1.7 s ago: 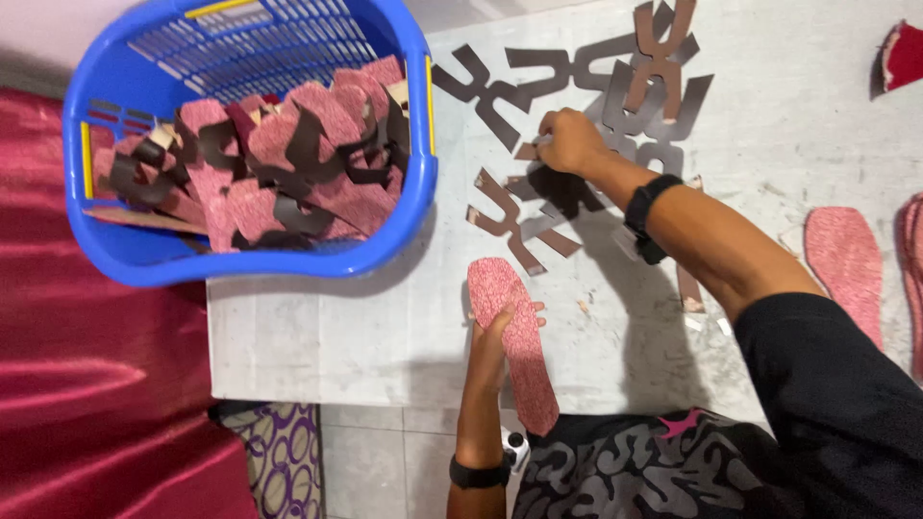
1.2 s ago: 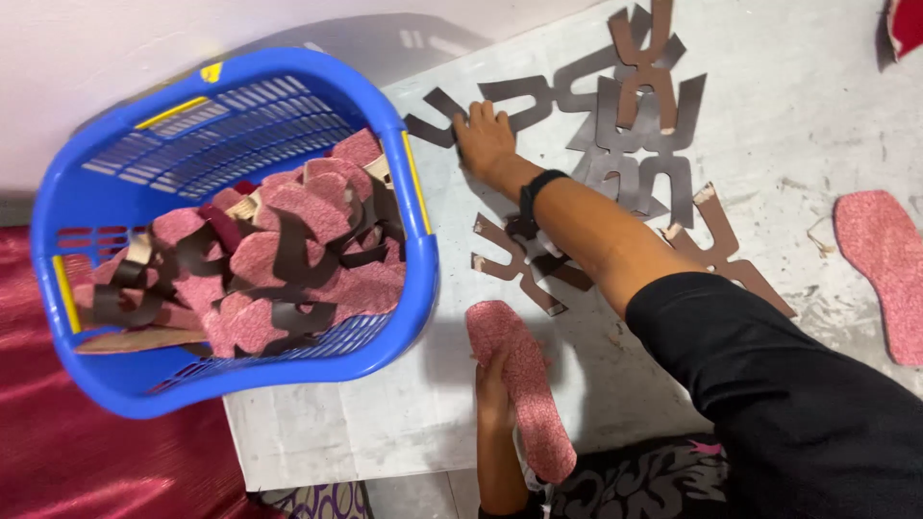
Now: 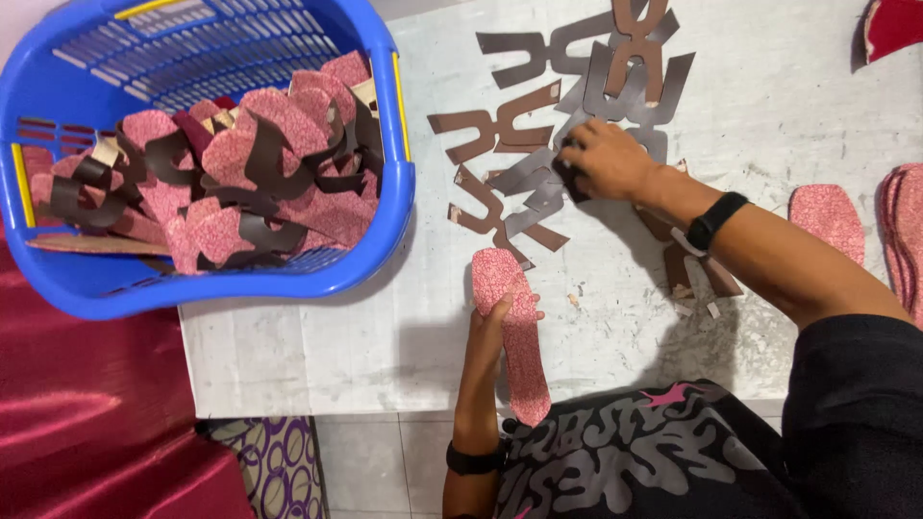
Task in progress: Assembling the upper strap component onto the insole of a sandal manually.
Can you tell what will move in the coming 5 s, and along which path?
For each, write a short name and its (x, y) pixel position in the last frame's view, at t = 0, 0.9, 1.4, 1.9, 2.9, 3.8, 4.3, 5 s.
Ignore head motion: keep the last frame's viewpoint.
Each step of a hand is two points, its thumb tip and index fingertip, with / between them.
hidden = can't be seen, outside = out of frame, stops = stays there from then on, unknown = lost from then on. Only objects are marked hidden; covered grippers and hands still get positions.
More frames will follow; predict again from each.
pink patterned insole: (516, 332) (496, 337) (502, 332) (511, 327) (510, 326) (512, 322) (514, 323) (523, 313)
brown H-shaped strap: (555, 180) (546, 157) (554, 166) (554, 166) (560, 169) (569, 143) (569, 143) hidden
brown H-shaped strap: hidden hidden hidden hidden hidden (620, 124) (623, 125) (574, 126)
bunch of brown H-shaped straps: (635, 58) (635, 58) (609, 84) (609, 99) (619, 48) stops
left hand: (510, 294)/(521, 283) (484, 304)/(495, 291) (491, 297)/(502, 286) (501, 294)/(515, 286) (502, 291)/(516, 281) (506, 287)/(516, 277) (508, 287)/(522, 280) (518, 276)/(534, 273)
right hand: (583, 177)/(565, 155) (558, 177)/(527, 159) (574, 114)/(566, 99) (601, 55)/(609, 39) (578, 201)/(567, 164) (622, 147)/(591, 125) (635, 137)/(625, 116) (646, 69)/(638, 59)

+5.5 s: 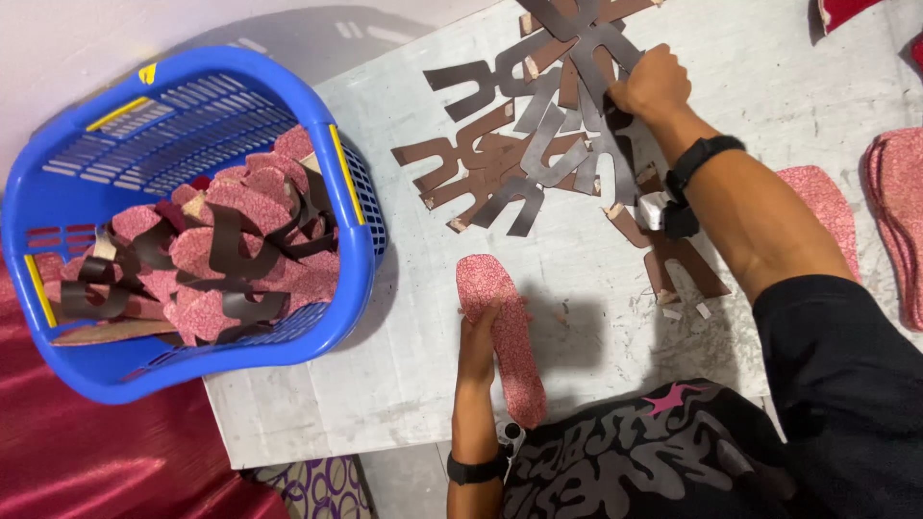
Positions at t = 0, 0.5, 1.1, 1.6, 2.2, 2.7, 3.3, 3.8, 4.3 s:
pink patterned insole: (506, 336) (516, 329) (520, 326) (514, 329) (509, 325) (512, 326) (517, 326) (521, 321) (570, 314)
brown H-shaped strap: (609, 133) (595, 139) (537, 173) stops
bunch of brown H-shaped straps: (580, 40) (580, 40) (580, 40) (580, 40) (570, 65) (544, 73) (512, 133) stops
left hand: (497, 299)/(514, 295) (504, 292)/(523, 287) (513, 293)/(533, 287) (507, 294)/(524, 286) (502, 289)/(520, 287) (505, 291)/(522, 286) (511, 291)/(528, 284) (515, 286)/(529, 275) (563, 285)/(581, 267)
right hand: (610, 93)/(654, 68) (601, 87)/(605, 90) (574, 164)/(566, 148) (636, 91)/(641, 79) (578, 93)/(611, 74) (571, 76)/(573, 63) (560, 177)/(553, 162) (603, 165)/(603, 135) (668, 191)/(660, 179)

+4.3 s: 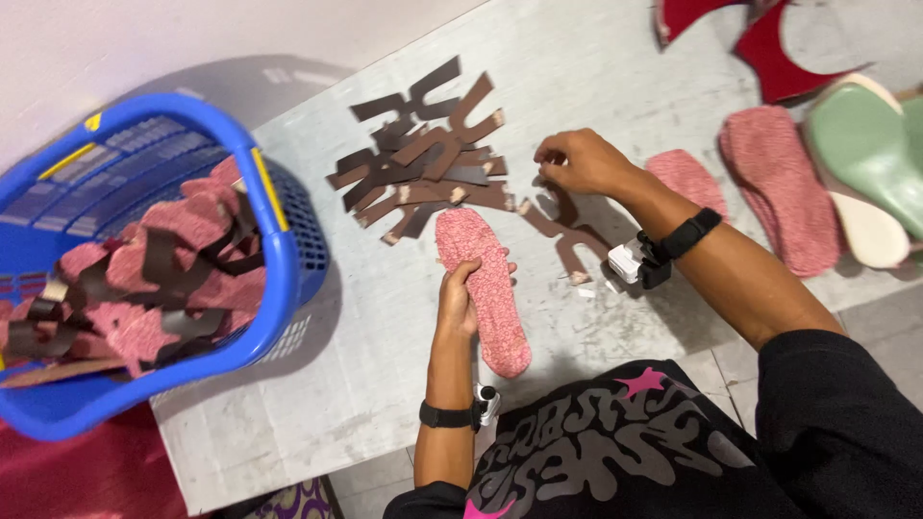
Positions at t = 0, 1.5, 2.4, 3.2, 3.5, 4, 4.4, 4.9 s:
pink patterned insole: (487, 290) (582, 252) (615, 302) (602, 361) (600, 350) (644, 349) (657, 337) (659, 336)
maroon fabric upper strap: (699, 12) (662, 30) (644, 232) (674, 291) (729, 226) (669, 262) (673, 254) (673, 266)
left hand: (475, 263)/(493, 247) (579, 227)/(587, 212) (600, 268)/(610, 247) (601, 333)/(604, 297) (605, 325)/(608, 302) (658, 326)/(644, 286) (651, 344)/(641, 320) (663, 340)/(599, 273)
right hand: (548, 165)/(542, 158) (734, 16)/outside (663, 310)/(663, 287) (700, 307)/(673, 295) (775, 237)/(752, 227) (704, 267)/(694, 265) (708, 255)/(699, 252) (703, 278)/(695, 269)

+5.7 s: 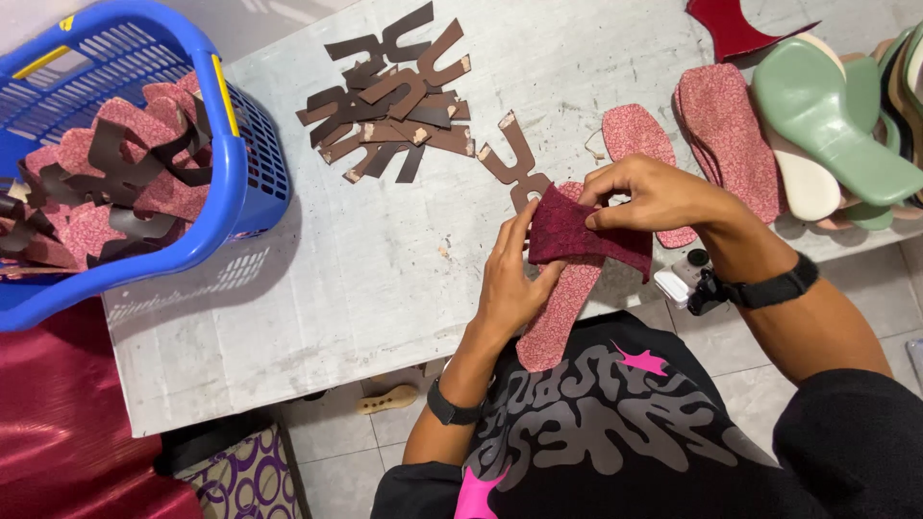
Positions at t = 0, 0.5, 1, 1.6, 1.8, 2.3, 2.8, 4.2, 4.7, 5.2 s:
pink patterned insole: (567, 280) (563, 279) (564, 277) (564, 278) (565, 279) (565, 277) (567, 277) (536, 293) (533, 298) (525, 298)
maroon fabric upper strap: (584, 234) (581, 232) (581, 232) (578, 232) (577, 233) (582, 231) (583, 228) (531, 251) (520, 251) (510, 254)
left hand: (566, 266)/(534, 198) (550, 256)/(531, 200) (543, 243)/(536, 202) (550, 240)/(552, 218) (545, 244)/(553, 220) (552, 249)/(552, 239) (551, 258)/(549, 253) (506, 207)/(512, 214) (490, 213)/(498, 219) (481, 216)/(490, 221)
right hand: (592, 229)/(580, 221) (590, 216)/(571, 216) (578, 217)/(566, 215) (577, 217)/(565, 214) (575, 217)/(559, 214) (583, 216)/(567, 214) (583, 211)/(572, 211) (599, 231)/(597, 221) (565, 260)/(558, 233) (553, 254)/(539, 233)

